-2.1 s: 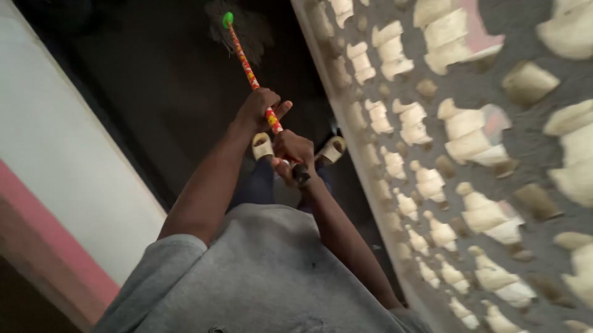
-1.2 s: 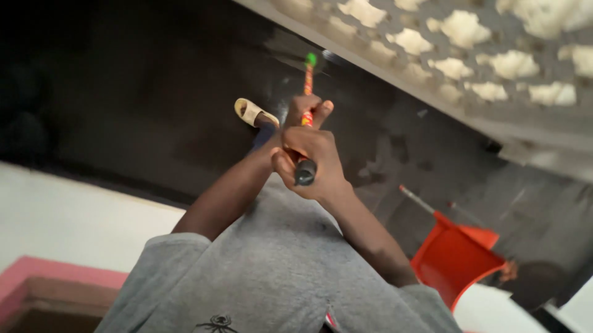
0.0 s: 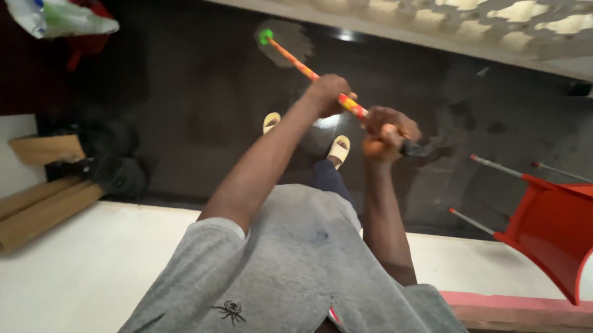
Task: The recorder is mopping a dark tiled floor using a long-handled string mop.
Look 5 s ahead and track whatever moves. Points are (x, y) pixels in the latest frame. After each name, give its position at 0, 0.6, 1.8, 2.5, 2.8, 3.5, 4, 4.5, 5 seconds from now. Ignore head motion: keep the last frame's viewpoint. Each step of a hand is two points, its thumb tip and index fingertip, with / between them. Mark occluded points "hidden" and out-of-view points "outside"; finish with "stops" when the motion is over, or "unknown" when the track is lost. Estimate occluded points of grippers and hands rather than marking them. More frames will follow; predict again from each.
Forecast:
string mop with red and yellow patterned handle: (304, 70) (202, 60) (511, 129) (312, 66) (201, 66) (335, 109) (290, 126) (102, 60) (25, 103)
left hand: (354, 98)/(339, 104) (235, 86)/(229, 89) (469, 151)/(464, 146) (336, 96)/(328, 96) (238, 93)/(231, 97) (356, 136)/(345, 133) (324, 157)/(318, 155) (173, 101)/(166, 98) (117, 120)/(107, 131)
right hand: (389, 130)/(385, 134) (226, 129)/(244, 128) (499, 174)/(492, 180) (368, 125)/(354, 124) (249, 132)/(245, 124) (356, 185)/(367, 186) (347, 213)/(346, 217) (118, 132)/(121, 121) (34, 175)/(59, 173)

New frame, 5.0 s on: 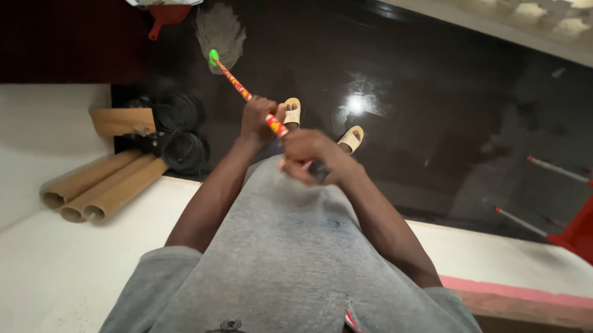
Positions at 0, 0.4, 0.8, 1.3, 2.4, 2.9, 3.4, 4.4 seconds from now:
string mop with red and yellow patterned handle: (241, 90) (245, 49) (300, 52) (398, 102) (304, 95) (499, 143) (527, 153) (314, 124)
left hand: (284, 107)/(272, 117) (278, 68)/(270, 78) (329, 84)/(319, 84) (397, 142)/(395, 136) (327, 118)/(313, 120) (476, 163)/(459, 163) (506, 176)/(490, 174) (329, 125)/(311, 131)
right hand: (285, 161)/(306, 161) (261, 146)/(283, 148) (309, 135)/(333, 143) (381, 159)/(381, 164) (358, 161)/(364, 173) (553, 230)/(526, 232) outside/(583, 238) (363, 181)/(376, 188)

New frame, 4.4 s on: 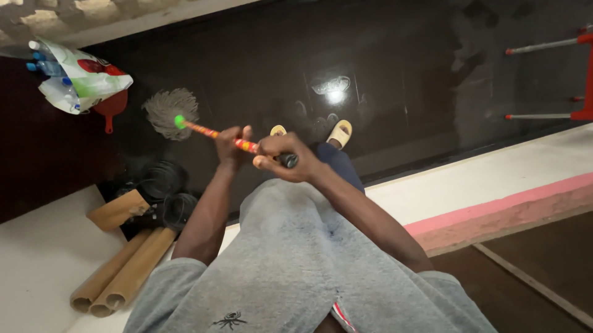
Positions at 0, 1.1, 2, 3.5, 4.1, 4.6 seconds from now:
string mop with red and yellow patterned handle: (213, 134) (389, 92) (259, 128) (442, 124) (247, 166) (360, 145)
left hand: (249, 128)/(240, 142) (381, 116)/(375, 109) (281, 133)/(268, 141) (468, 143)/(450, 150) (273, 164)/(264, 170) (361, 151)/(354, 153)
right hand: (256, 162)/(277, 162) (365, 140)/(381, 148) (308, 160)/(329, 161) (581, 162)/(563, 175) (312, 194)/(313, 193) (378, 228)/(394, 216)

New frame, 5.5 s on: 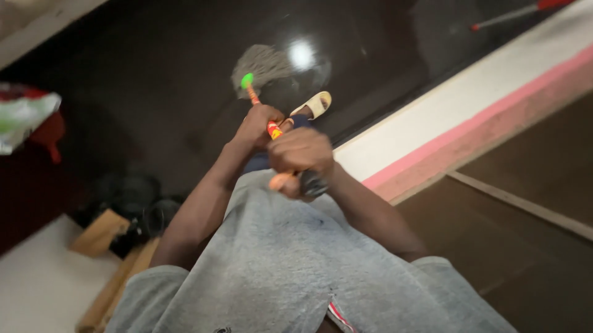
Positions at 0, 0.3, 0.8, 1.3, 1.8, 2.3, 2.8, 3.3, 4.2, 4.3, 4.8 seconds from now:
string mop with red and yellow patterned handle: (257, 103) (192, 144) (190, 152) (362, 42) (441, 25) (379, 55) (244, 154) (235, 179) (420, 40) (421, 40) (283, 95)
left hand: (289, 123)/(272, 130) (244, 146)/(238, 143) (234, 136)/(225, 148) (373, 67)/(357, 72) (431, 57)/(430, 62) (398, 84)/(397, 82) (279, 143)/(277, 141) (267, 157)/(261, 169) (412, 63)/(401, 64) (412, 57)/(403, 55) (312, 82)/(303, 95)
right hand: (270, 179)/(292, 172) (253, 148)/(267, 152) (246, 154)/(258, 154) (369, 105)/(402, 111) (490, 63)/(488, 79) (543, 50)/(534, 68) (323, 136)/(323, 140) (299, 191)/(317, 180) (435, 60)/(450, 65) (478, 47)/(472, 47) (372, 102)/(363, 99)

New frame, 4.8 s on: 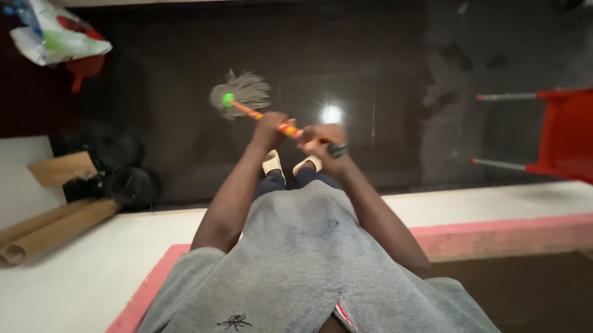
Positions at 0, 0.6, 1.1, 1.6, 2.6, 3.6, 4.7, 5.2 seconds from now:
string mop with red and yellow patterned handle: (257, 116) (318, 108) (445, 82) (483, 106) (434, 92) (373, 148) (398, 123) (280, 125)
left hand: (295, 122)/(284, 129) (337, 113)/(325, 122) (421, 98)/(409, 109) (439, 137)/(433, 129) (401, 95)/(407, 85) (333, 121)/(344, 110) (354, 103)/(357, 100) (258, 99)/(264, 97)
right hand: (306, 146)/(307, 144) (370, 141)/(391, 148) (425, 131)/(442, 140) (470, 102)/(475, 125) (415, 27)/(400, 46) (383, 52)/(374, 61) (375, 50)/(362, 53) (280, 39)/(265, 31)

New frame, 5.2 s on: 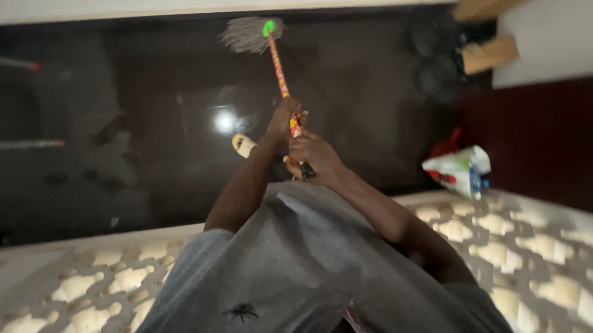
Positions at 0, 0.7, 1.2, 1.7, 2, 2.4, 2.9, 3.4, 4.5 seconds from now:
string mop with red and yellow patterned handle: (283, 83) (353, 110) (244, 129) (305, 134) (341, 135) (276, 148) (164, 177) (213, 184) (175, 198)
left hand: (304, 113)/(298, 115) (386, 141)/(384, 131) (283, 142)/(279, 142) (336, 146)/(326, 145) (363, 149)/(359, 147) (320, 163)/(316, 154) (224, 189)/(223, 181) (272, 200)/(264, 190) (234, 203)/(227, 200)
right hand: (287, 161)/(301, 166) (398, 158)/(396, 163) (294, 175)/(306, 172) (342, 196)/(354, 194) (342, 192)/(353, 192) (329, 188)/(335, 187) (216, 214)/(224, 212) (234, 236)/(239, 242) (248, 208)/(245, 208)

